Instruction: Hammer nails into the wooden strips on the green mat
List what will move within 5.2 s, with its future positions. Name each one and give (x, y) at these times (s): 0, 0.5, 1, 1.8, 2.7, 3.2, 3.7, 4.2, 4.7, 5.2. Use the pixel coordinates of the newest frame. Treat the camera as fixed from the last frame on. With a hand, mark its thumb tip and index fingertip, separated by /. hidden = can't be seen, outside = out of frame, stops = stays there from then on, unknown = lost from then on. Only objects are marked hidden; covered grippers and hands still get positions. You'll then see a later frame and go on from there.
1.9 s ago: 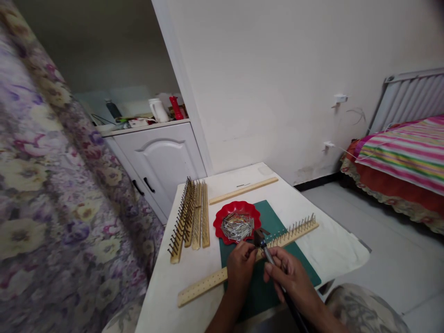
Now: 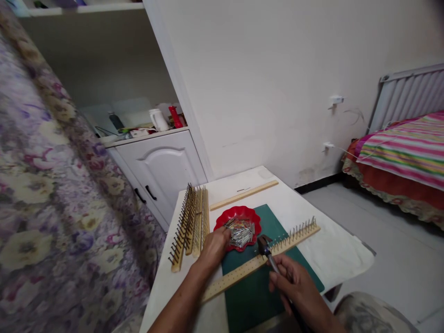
claw hammer with black grip: (273, 265) (272, 265) (273, 265) (279, 263) (284, 260) (284, 260) (275, 269) (270, 270) (274, 267) (274, 267)
steel nail: hidden hidden (225, 231) (267, 276) (258, 257) (259, 257) (259, 258) (256, 259) hidden hidden
left hand: (229, 237)/(230, 241) (229, 240)/(225, 242) (226, 240)/(225, 241) (264, 276)/(265, 286) (258, 258)/(261, 263) (259, 258)/(261, 262) (258, 259)/(261, 265) (256, 260)/(260, 267) (235, 246)/(240, 247) (231, 238)/(233, 242)
right hand: (268, 269)/(270, 272) (267, 270)/(269, 273) (268, 272)/(270, 274) (271, 266)/(273, 262) (278, 265)/(278, 263) (277, 264)/(277, 263) (272, 275)/(271, 273) (266, 276)/(266, 276) (270, 274)/(271, 276) (269, 274)/(271, 277)

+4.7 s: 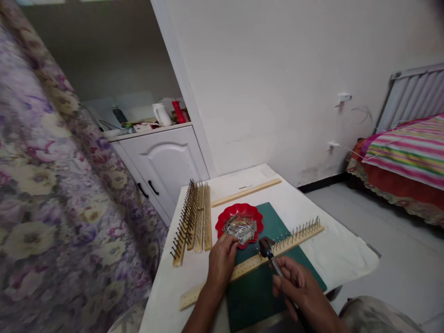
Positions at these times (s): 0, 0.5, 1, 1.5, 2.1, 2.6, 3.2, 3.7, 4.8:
claw hammer with black grip: (276, 266) (276, 266) (276, 266) (271, 281) (278, 327) (283, 326) (283, 319) (256, 270) hidden
steel nail: hidden hidden (229, 230) (259, 293) outside (251, 254) (255, 253) (251, 252) hidden
left hand: (236, 244)/(241, 244) (232, 235)/(234, 239) (230, 237)/(232, 240) (256, 296)/(261, 305) (261, 326)/(263, 332) (249, 252)/(254, 256) (251, 253)/(256, 256) (249, 256)/(255, 259) (233, 241)/(236, 245)
right hand: (272, 273)/(272, 275) (271, 273)/(273, 276) (272, 272)/(272, 273) (262, 289)/(266, 286) outside/(273, 326) outside/(275, 330) (281, 324)/(274, 327) (253, 270)/(250, 273) unknown

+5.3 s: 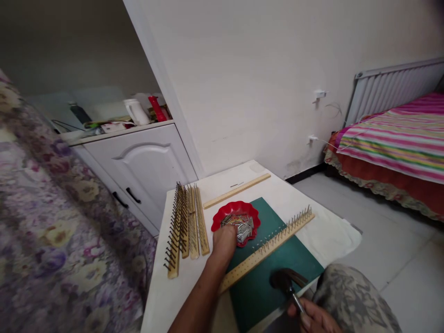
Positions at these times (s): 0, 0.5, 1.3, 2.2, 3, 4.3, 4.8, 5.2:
claw hammer with black grip: hidden hidden (296, 304) (296, 303) (268, 271) hidden hidden (278, 300)
steel nail: hidden hidden (279, 311) (257, 253) (255, 254) hidden hidden hidden
left hand: (234, 235)/(236, 239) (252, 272)/(255, 276) (272, 305)/(271, 308) (255, 255)/(258, 258) (254, 259)/(258, 262) (228, 233)/(230, 234) (229, 236)/(228, 235) unknown

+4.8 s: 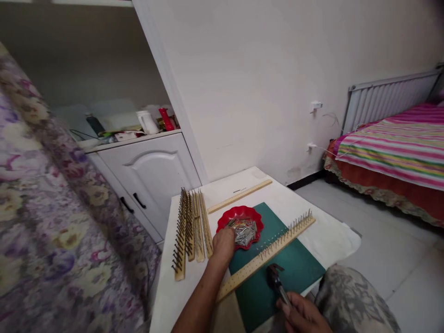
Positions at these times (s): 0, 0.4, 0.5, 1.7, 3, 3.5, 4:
claw hammer with black grip: hidden (282, 297) (282, 297) (293, 302) (291, 303) (268, 268) (265, 265)
steel nail: hidden hidden hidden (258, 283) (257, 253) (255, 252) (253, 252)

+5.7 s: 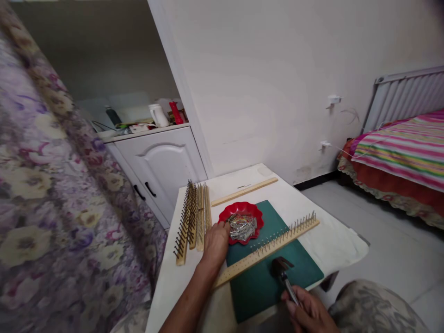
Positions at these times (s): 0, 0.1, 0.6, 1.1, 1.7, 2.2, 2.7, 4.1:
claw hammer with black grip: (291, 292) (291, 287) (285, 275) (288, 272) (288, 269) (279, 268) (267, 268) (274, 268)
steel nail: (228, 224) (228, 231) (274, 292) (267, 280) (255, 253) (255, 255) (254, 256) hidden
left hand: (226, 232)/(229, 234) (230, 242)/(234, 246) (269, 292)/(270, 297) (264, 276)/(265, 280) (254, 255)/(258, 258) (254, 257)/(258, 259) (253, 259)/(257, 264) (232, 233)/(233, 235)
right hand: (285, 299)/(284, 301) (283, 292)/(283, 293) (276, 280)/(279, 278) (280, 272)/(280, 275) (282, 272)/(282, 276) (280, 271)/(275, 277) (265, 271)/(263, 277) (273, 275)/(270, 281)

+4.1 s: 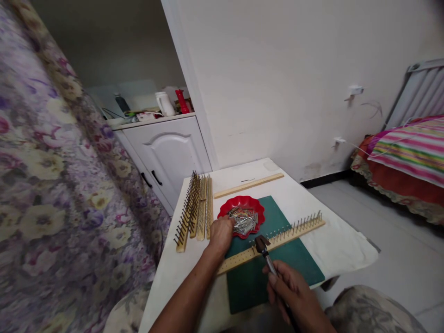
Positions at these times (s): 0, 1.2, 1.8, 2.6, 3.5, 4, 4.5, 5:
claw hammer with black grip: (271, 265) (276, 270) (279, 270) (275, 269) (255, 264) (257, 264) (296, 259) (301, 261)
steel nail: (231, 219) (261, 286) (264, 285) (246, 249) (245, 250) (245, 251) hidden hidden
left hand: (231, 225)/(232, 227) (252, 283)/(254, 292) (257, 280)/(256, 280) (246, 249)/(248, 252) (244, 252)/(246, 257) (244, 252)/(247, 254) (255, 268)/(260, 260) (272, 274)/(265, 249)
right hand: (269, 272)/(266, 277) (267, 277)/(270, 272) (268, 276)/(270, 270) (267, 273)/(268, 273) (252, 265)/(249, 268) (255, 267)/(252, 271) (294, 260)/(287, 259) (300, 264)/(292, 263)

